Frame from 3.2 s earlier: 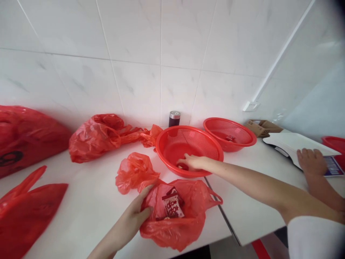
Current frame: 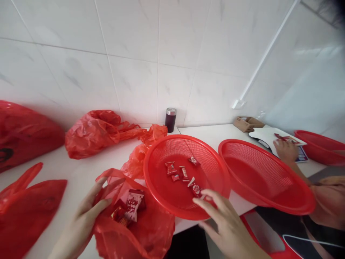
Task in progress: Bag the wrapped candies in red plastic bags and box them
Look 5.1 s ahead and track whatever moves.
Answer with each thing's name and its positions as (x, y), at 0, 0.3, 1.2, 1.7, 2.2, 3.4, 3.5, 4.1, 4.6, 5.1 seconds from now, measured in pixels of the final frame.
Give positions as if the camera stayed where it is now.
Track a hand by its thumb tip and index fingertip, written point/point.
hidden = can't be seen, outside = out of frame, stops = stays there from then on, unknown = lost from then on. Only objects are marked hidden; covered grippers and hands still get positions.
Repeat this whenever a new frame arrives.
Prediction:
red plastic bag: (135, 219) (139, 222) (131, 222) (125, 228) (105, 245) (108, 213) (103, 215) (120, 209) (131, 209) (102, 198)
red plastic colander: (264, 176) (263, 172) (239, 135) stops
red plastic colander: (187, 176) (188, 176) (207, 160) (211, 161) stops
left hand: (112, 191)/(108, 174) (121, 193)/(117, 177) (101, 209)/(105, 194) (85, 221)/(83, 207) outside/(9, 210) (115, 151)/(123, 163) (114, 161)/(123, 169) (115, 174)/(125, 167) (74, 236)/(77, 223) (93, 200)/(99, 186)
right hand: (212, 215)/(201, 198) (252, 182)/(271, 170) (234, 168)/(233, 169) (168, 202)/(166, 189) (174, 181)/(174, 164) (125, 161)/(122, 158) (117, 195)/(114, 191) (128, 170)/(131, 179) (155, 174)/(155, 173) (152, 162)/(152, 161)

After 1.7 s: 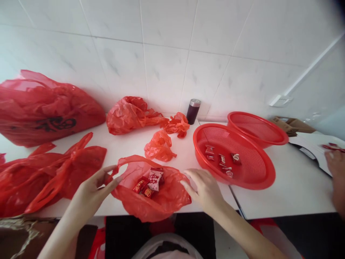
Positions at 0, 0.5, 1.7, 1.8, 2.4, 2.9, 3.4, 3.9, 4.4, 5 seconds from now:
red plastic bag: (151, 189) (149, 182) (149, 166) (145, 168) (151, 171) (154, 179) (132, 166) (113, 151) stops
red plastic bag: (160, 146) (160, 146) (160, 146) (160, 146) (160, 146) (160, 146) (164, 142) (170, 150) (174, 160) (175, 173)
left hand: (123, 176)/(119, 167) (77, 154)/(87, 151) (149, 125)/(154, 137) (149, 133)/(154, 142) (145, 146)/(153, 143) (115, 184)/(116, 177) (125, 165)/(129, 156) (170, 164)/(169, 161) (167, 169)/(148, 157) (155, 165)/(153, 164)
right hand: (185, 181)/(184, 171) (197, 160)/(198, 147) (158, 134)/(156, 131) (154, 155)/(152, 152) (157, 144)/(158, 152) (174, 156)/(174, 156) (173, 146)/(172, 145) (169, 173)/(163, 153) (232, 174)/(223, 145) (205, 158)/(201, 152)

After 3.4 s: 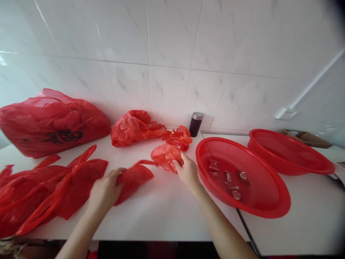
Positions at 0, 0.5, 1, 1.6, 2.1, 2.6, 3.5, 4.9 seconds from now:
red plastic bag: (132, 181) (116, 164) stops
red plastic bag: (166, 157) (171, 166) (176, 176) (176, 194) (176, 194) (168, 195) (167, 195) (164, 162)
handful of wrapped candies: (215, 168) (215, 168) (215, 168) (212, 170) (217, 169) (174, 182) (166, 189) hidden
handful of wrapped candies: (237, 178) (237, 178) (237, 178) (237, 178) (237, 178) (237, 178) (217, 161) hidden
left hand: (125, 181)/(130, 171) (171, 182)/(171, 178) (168, 187)/(149, 172) (155, 183)/(153, 181) (152, 183)/(147, 195) (155, 186)/(151, 192) (138, 212)/(138, 207) (132, 127)/(130, 132)
right hand: (175, 161)/(174, 160) (170, 193)/(164, 170) (240, 195)/(229, 161) (210, 175)/(205, 167) (217, 173)/(217, 172) (170, 186)/(172, 184) (211, 167)/(212, 164) (201, 124)/(201, 125)

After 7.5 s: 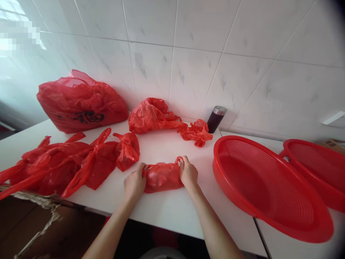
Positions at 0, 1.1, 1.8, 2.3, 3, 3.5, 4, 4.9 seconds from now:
red plastic bag: (163, 177) (163, 176) (163, 176) (167, 176) outside outside outside hidden
tied red candy bag: (35, 158) (35, 158) (35, 158) (35, 158) (35, 158) (35, 158) (35, 158) outside
left hand: (144, 171)/(147, 170) (152, 169)/(154, 165) (152, 154)/(154, 162) (154, 163)/(155, 158) outside outside outside outside
right hand: (183, 160)/(179, 163) (177, 166)/(178, 165) (181, 161)/(185, 169) (192, 158)/(195, 167) (148, 185)/(149, 188) (77, 225)/(56, 216) unknown

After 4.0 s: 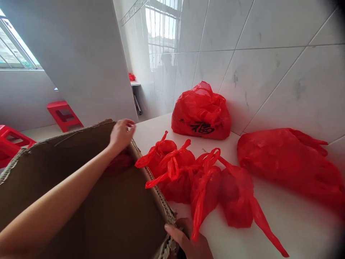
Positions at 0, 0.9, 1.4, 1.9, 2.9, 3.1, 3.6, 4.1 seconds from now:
tied red candy bag: (160, 155) (102, 176) (121, 168) hidden hidden hidden hidden hidden
tied red candy bag: (181, 160) (181, 160) (181, 160) (176, 155) (129, 178) (129, 178) (129, 178) hidden
tied red candy bag: (177, 184) (177, 184) (177, 184) (177, 184) (177, 184) (177, 184) (144, 143) (134, 199)
left hand: (135, 129)/(133, 127) (111, 166)/(113, 160) (129, 135)/(126, 132) (183, 146)/(178, 148) (128, 142)/(128, 142) (175, 151)/(169, 149) (140, 126)/(144, 131) (140, 186)/(139, 187)

